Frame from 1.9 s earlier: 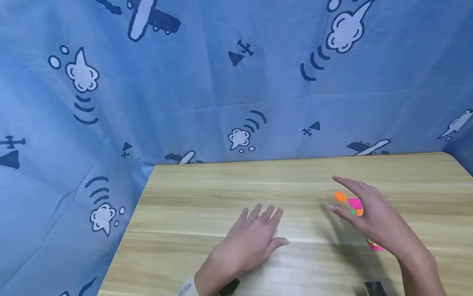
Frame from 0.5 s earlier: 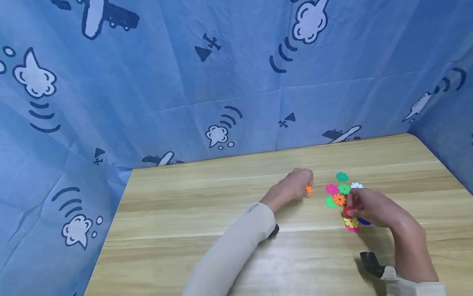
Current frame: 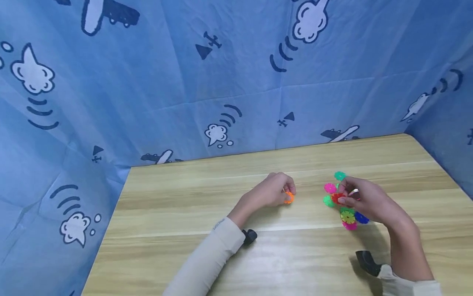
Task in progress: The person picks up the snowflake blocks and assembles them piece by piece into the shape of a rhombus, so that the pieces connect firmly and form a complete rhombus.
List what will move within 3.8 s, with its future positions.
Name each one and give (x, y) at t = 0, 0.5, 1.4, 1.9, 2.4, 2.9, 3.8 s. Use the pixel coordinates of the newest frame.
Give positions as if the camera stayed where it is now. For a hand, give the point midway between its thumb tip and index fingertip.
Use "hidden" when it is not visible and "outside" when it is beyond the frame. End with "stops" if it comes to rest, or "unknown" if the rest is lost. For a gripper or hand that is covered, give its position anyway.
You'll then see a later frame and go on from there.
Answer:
orange snowflake block: (289, 197) (281, 193) (278, 191) (279, 194) (279, 198) (274, 194) (272, 196)
red snowflake block: (338, 198) (329, 191) (295, 185) (287, 188) (285, 193) (284, 187) (280, 184)
left hand: (299, 197) (292, 194) (288, 188) (290, 191) (290, 194) (286, 191) (287, 189)
right hand: (348, 199) (336, 193) (306, 188) (300, 191) (298, 195) (314, 184) (341, 202)

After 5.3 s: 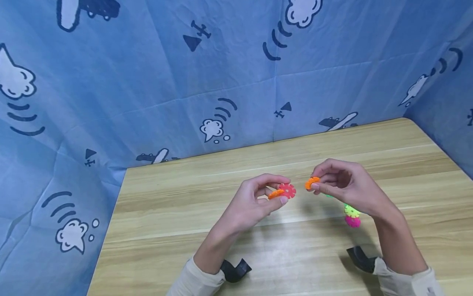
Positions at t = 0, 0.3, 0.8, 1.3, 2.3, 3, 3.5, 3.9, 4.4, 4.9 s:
orange snowflake block: (313, 183) (309, 185) (304, 186) (305, 187) (299, 189) (294, 186) (299, 182) (315, 180) (315, 192) (315, 192)
right hand: (320, 184) (317, 186) (315, 189) (316, 188) (313, 191) (307, 190) (312, 185) (324, 182) (334, 191) (335, 194)

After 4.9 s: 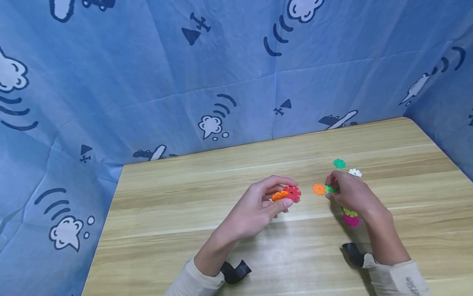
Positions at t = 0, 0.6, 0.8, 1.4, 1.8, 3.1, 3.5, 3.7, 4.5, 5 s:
red snowflake block: (293, 194) (291, 189) (290, 187) (290, 187) (291, 188) (295, 191) (294, 191) (291, 189) (281, 190) (281, 197)
light green snowflake block: (330, 190) (326, 173) (322, 171) (317, 176) (309, 183) (306, 183) (305, 183) (300, 180) (286, 179) (287, 182)
left hand: (304, 194) (301, 189) (301, 189) (301, 188) (302, 188) (306, 191) (305, 191) (301, 189) (292, 189) (298, 181)
right hand: (335, 193) (330, 174) (327, 172) (324, 175) (319, 185) (317, 186) (319, 182) (329, 173) (352, 194) (343, 190)

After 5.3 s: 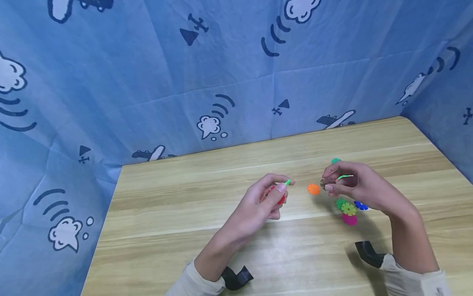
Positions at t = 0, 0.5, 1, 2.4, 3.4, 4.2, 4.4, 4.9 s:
red snowflake block: (276, 195) (276, 196) (279, 198) (282, 204) (284, 205) (290, 203) (290, 202) (287, 199)
orange snowflake block: (313, 189) (313, 189) (313, 189) (313, 189) (313, 189) (314, 200) (312, 195) (312, 182)
light green snowflake block: (287, 183) (290, 187) (296, 191) (301, 200) (289, 188) (286, 187) (285, 185) (283, 182)
brown snowflake block: (327, 183) (317, 181) (314, 185) (311, 197) (293, 180) (286, 178) (284, 176) (281, 173)
left hand: (299, 185) (300, 188) (304, 194) (311, 202) (302, 188) (300, 178) (299, 177) (296, 174)
right hand: (332, 185) (327, 182) (325, 185) (321, 197) (322, 182) (321, 205) (318, 200) (317, 185)

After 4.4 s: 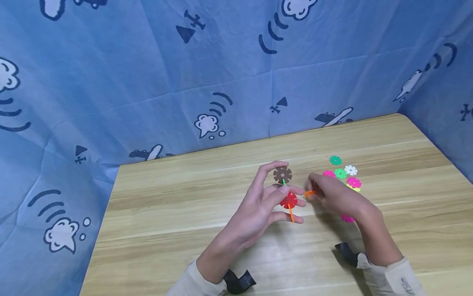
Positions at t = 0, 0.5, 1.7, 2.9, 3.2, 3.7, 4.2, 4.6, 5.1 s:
orange snowflake block: (291, 214) (287, 210) (290, 216) (279, 219) (284, 216) (283, 214) (288, 213) stops
red snowflake block: (289, 200) (286, 197) (288, 202) (279, 206) (281, 202) (280, 201) (283, 201) stops
orange snowflake block: (310, 193) (311, 180) (295, 184) (288, 189) (285, 184) (287, 187) (288, 185) stops
light green snowflake block: (284, 183) (281, 180) (284, 185) (280, 194) stops
brown snowflake block: (282, 174) (280, 172) (281, 176) (278, 179) (275, 177) stops
teal snowflake block: (340, 185) (340, 185) (340, 185) (340, 185) (340, 185) (340, 185) (340, 185) (335, 187) (324, 182)
right hand: (317, 198) (315, 183) (305, 189) (295, 188) (302, 182) (329, 177) (338, 190) (340, 190) (330, 181)

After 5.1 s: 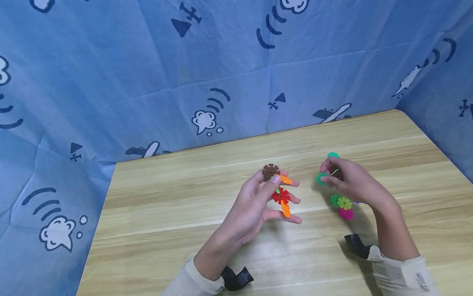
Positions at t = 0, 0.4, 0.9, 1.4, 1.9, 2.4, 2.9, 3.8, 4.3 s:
orange snowflake block: (285, 179) (283, 179) (284, 179) (287, 180) (285, 180) (283, 178) (277, 174) stops
light green snowflake block: (278, 190) (276, 189) (276, 190) hidden hidden hidden hidden (271, 177) (268, 178)
brown snowflake block: (271, 172) (269, 172) (270, 172) (272, 172) (271, 173) (269, 172) (262, 168) stops
teal snowflake block: (322, 178) (316, 175) (312, 180) (304, 184) (298, 184) (295, 182) (286, 176) stops
yellow snowflake block: (344, 203) (344, 203) (344, 203) (344, 203) (344, 203) (344, 203) (344, 203) (339, 199) (323, 186)
left hand: (294, 176) (292, 177) (293, 178) (295, 176) (295, 176) (293, 175) (285, 169) (291, 177) (290, 177)
right hand: (328, 178) (323, 177) (324, 183) (318, 187) (310, 190) (307, 188) (324, 181) (349, 200) (330, 190)

